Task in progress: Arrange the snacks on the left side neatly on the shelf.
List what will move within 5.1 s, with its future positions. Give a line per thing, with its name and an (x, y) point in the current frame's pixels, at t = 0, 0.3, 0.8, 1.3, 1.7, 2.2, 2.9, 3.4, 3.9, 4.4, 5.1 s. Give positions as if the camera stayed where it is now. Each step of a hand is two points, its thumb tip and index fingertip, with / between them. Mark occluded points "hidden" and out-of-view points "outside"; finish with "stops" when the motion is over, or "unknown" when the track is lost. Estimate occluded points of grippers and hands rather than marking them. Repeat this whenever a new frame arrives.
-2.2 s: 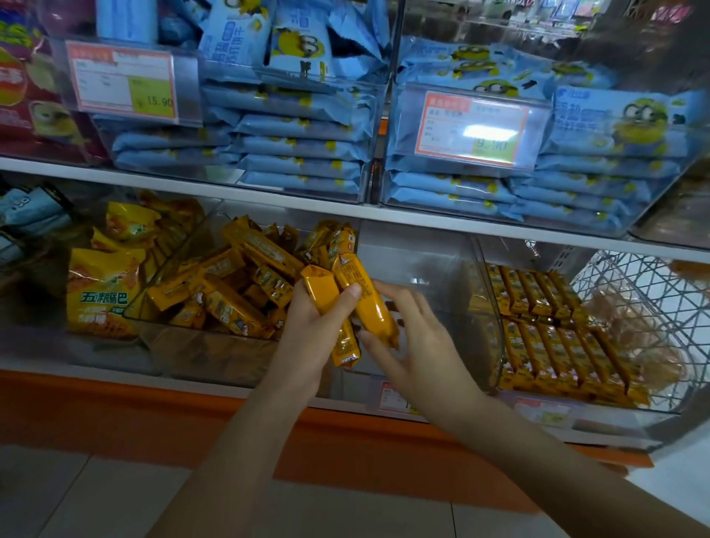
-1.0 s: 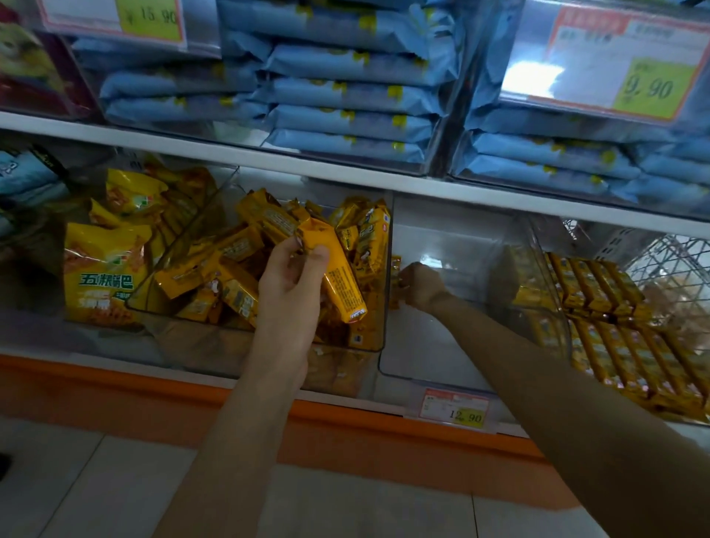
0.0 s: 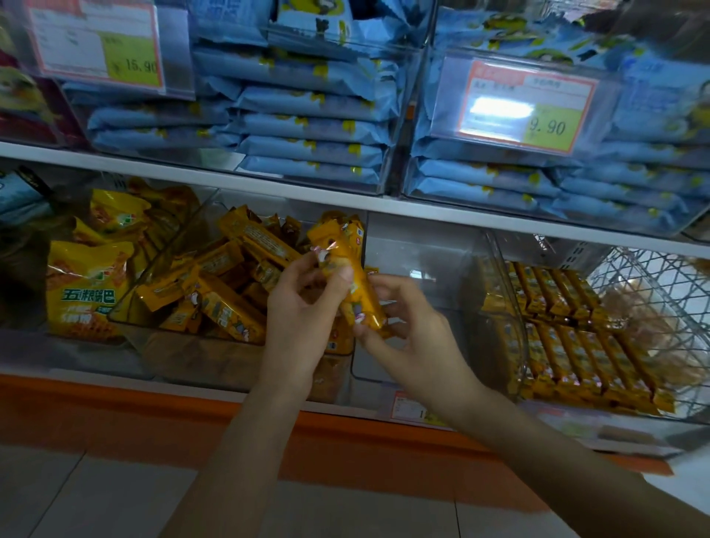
yellow wrapped snack bar: (348, 277) (369, 290) (405, 276) (399, 296) (382, 297) stops
yellow wrapped snack bar: hidden hidden hidden hidden hidden hidden hidden hidden hidden (408, 320) (411, 290)
yellow wrapped snack bar: hidden hidden hidden hidden hidden hidden (271, 287) (288, 280) (328, 266) (362, 303) (333, 280)
yellow wrapped snack bar: (226, 307) (226, 307) (226, 307) (226, 307) (226, 307) (226, 307) (246, 320) (244, 312) (254, 259) (300, 278) (272, 264)
left hand: (344, 262)/(329, 243) (352, 273)/(358, 257) (366, 319)/(370, 309) (364, 329)/(361, 333) (363, 327)/(359, 331) (335, 316)/(340, 312) (235, 323)/(234, 306) (250, 318)/(243, 289) (268, 271)/(234, 250) (341, 306)/(295, 259) (311, 286)/(267, 248)
right hand: (354, 325)/(362, 283) (383, 319)/(361, 295) (418, 284)/(426, 273) (407, 266)/(412, 282) (385, 303)/(388, 297) (385, 269)/(380, 254) (264, 301)/(247, 269) (308, 273)/(295, 260) (369, 252)/(369, 249) (398, 288)/(394, 283) (403, 302)/(399, 293)

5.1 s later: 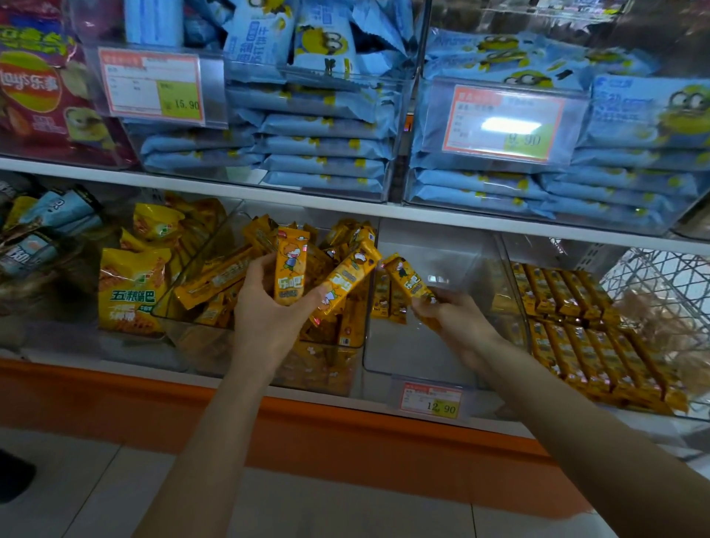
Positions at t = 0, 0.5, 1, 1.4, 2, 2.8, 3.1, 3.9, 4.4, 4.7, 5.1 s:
yellow wrapped snack bar: (345, 280) (341, 282) (345, 283) (359, 281) (393, 326) (432, 304) (432, 303) (417, 295) stops
yellow wrapped snack bar: (291, 266) (289, 267) (291, 268) (307, 270) (337, 275) (323, 286) (327, 289) (375, 282) (469, 276) (454, 280) (443, 303)
left hand: (326, 285)/(287, 252) (324, 285)/(285, 254) (328, 285)/(290, 252) (347, 286)/(311, 253) (366, 306)/(337, 259) (322, 281)/(329, 250) (329, 284)/(329, 257) (374, 285)/(362, 264) (384, 332)/(390, 307) (377, 339)/(381, 332) (378, 337)/(383, 335)
right hand: (412, 302)/(408, 294) (404, 318)/(417, 306) (413, 287)/(420, 260) (367, 288)/(357, 286) (402, 330)/(393, 315) (445, 301)/(444, 303) (438, 300)/(438, 290) (376, 336)/(391, 289) (476, 294)/(478, 265) (463, 289)/(463, 278) (457, 317)/(455, 309)

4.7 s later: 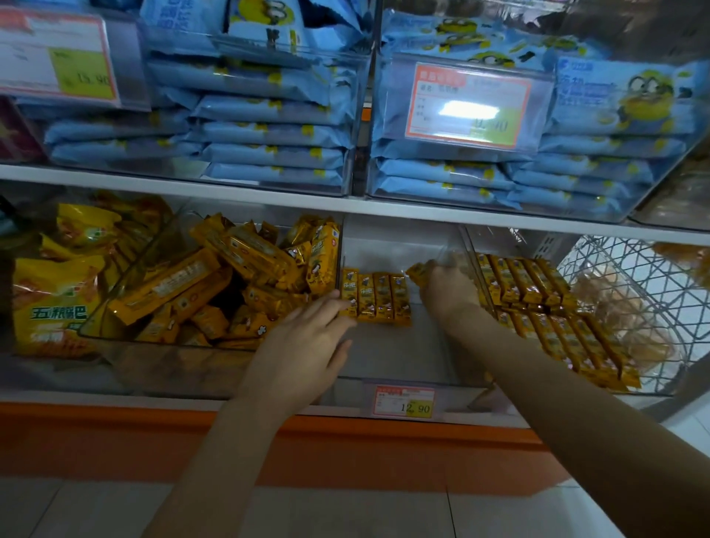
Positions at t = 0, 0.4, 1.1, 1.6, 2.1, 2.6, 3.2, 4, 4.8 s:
yellow wrapped snack bar: (423, 275) (415, 299) (404, 290) stops
yellow wrapped snack bar: hidden hidden hidden (199, 299) (190, 287) (217, 305) hidden (402, 300) (421, 290)
yellow wrapped snack bar: (164, 286) (164, 286) (164, 286) (171, 264) (191, 276) (221, 267) (302, 283) stops
left hand: (346, 343)/(349, 334) (347, 341)/(352, 337) (223, 311)/(216, 303) (204, 305)/(168, 278) (169, 296)/(148, 261) (254, 275)/(233, 263) (330, 280)/(315, 276) (323, 283)/(308, 277) (324, 283)/(309, 279)
right hand: (431, 283)/(431, 271) (426, 311)/(424, 302) (281, 283)/(280, 261) (262, 304)/(276, 274) (270, 292)/(279, 254) (285, 274)/(266, 274) (384, 313)/(380, 279) (435, 303)/(432, 294) (417, 325)/(407, 303)

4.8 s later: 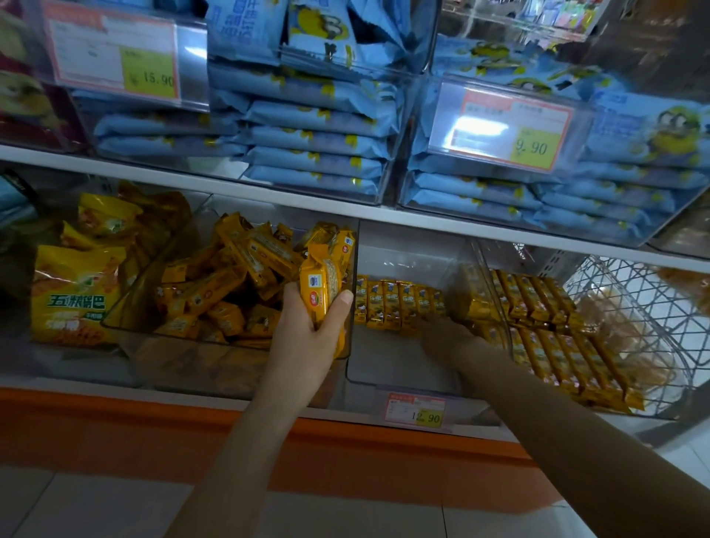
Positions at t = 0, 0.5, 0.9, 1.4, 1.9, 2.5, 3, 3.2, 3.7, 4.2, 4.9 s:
yellow wrapped snack bar: (321, 288) (321, 286) (329, 285) (336, 286) (337, 295) (342, 304) (368, 316) (376, 327) (368, 349) (357, 352) (346, 373)
left hand: (348, 288)/(330, 283) (349, 287)/(330, 271) (352, 283)/(343, 276) (351, 276)/(348, 272) (341, 278)/(341, 268) (317, 277)/(345, 275) (355, 283)/(339, 278) (374, 304)/(356, 286) (344, 368)/(359, 337) (344, 368)/(356, 338) (231, 344)/(221, 338)
right hand: (425, 335)/(415, 313) (382, 324)/(370, 290) (386, 324)/(373, 290) (393, 306)/(379, 287) (418, 305)/(409, 274) (342, 324)/(333, 298) (374, 328)/(360, 303) (379, 326)/(365, 318) (366, 348)/(366, 349) (363, 348)/(364, 354) (248, 337)/(263, 313)

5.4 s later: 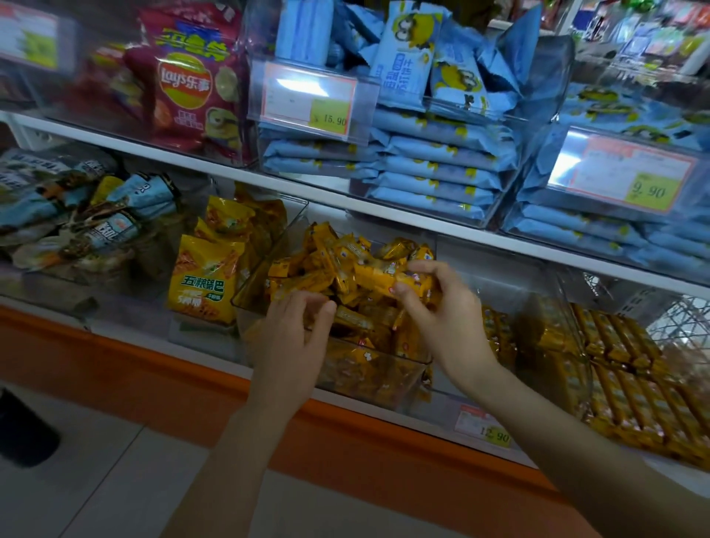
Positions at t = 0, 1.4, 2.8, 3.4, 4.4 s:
yellow wrapped snack bar: hidden hidden (375, 292) (465, 348) (457, 339)
yellow wrapped snack bar: hidden (350, 283) (323, 299) (385, 308) (397, 310)
yellow wrapped snack bar: (390, 282) (319, 300) (286, 282) (348, 286) (361, 288)
left hand: (336, 296)/(329, 299) (318, 289)/(301, 266) (323, 287)/(282, 261) (388, 297)/(345, 261) (410, 303)/(355, 260)
right hand: (396, 282)/(406, 262) (366, 312)/(364, 278) (380, 294)/(390, 271) (463, 319)/(468, 329) (458, 340)/(456, 333)

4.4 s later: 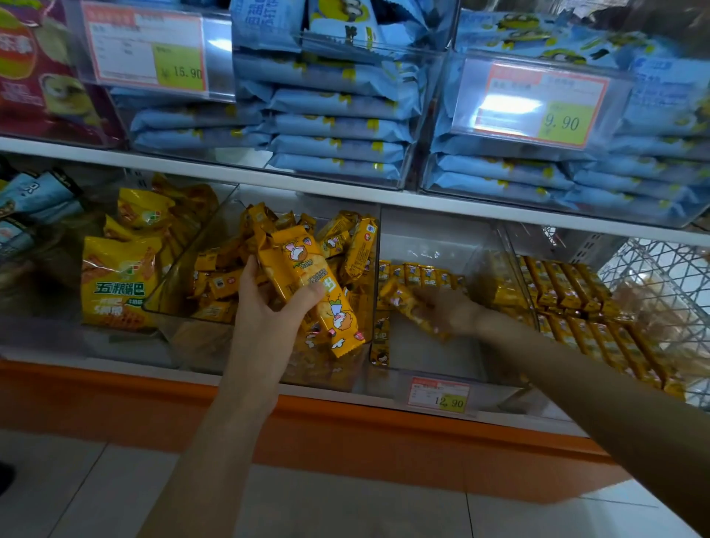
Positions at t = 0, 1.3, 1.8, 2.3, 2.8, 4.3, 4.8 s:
yellow wrapped snack bar: (414, 308) (399, 339) (398, 339) (408, 344) (432, 354) stops
yellow wrapped snack bar: (325, 292) (335, 300) (338, 300) (382, 304) (460, 298) (447, 358) (447, 358)
yellow wrapped snack bar: (281, 273) (286, 278) (288, 277) (337, 286) (360, 292) (402, 294) (433, 336)
left hand: (331, 283)/(277, 242) (337, 285)/(277, 244) (333, 284)/(279, 242) (386, 291)/(331, 244) (362, 278)/(350, 253) (406, 298)/(394, 257) (389, 344)/(428, 309)
right hand: (412, 310)/(411, 303) (381, 358)/(387, 322) (388, 340)/(402, 312) (386, 305)/(375, 292) (451, 302)/(460, 288) (411, 296)/(403, 279) (429, 341)/(424, 330)

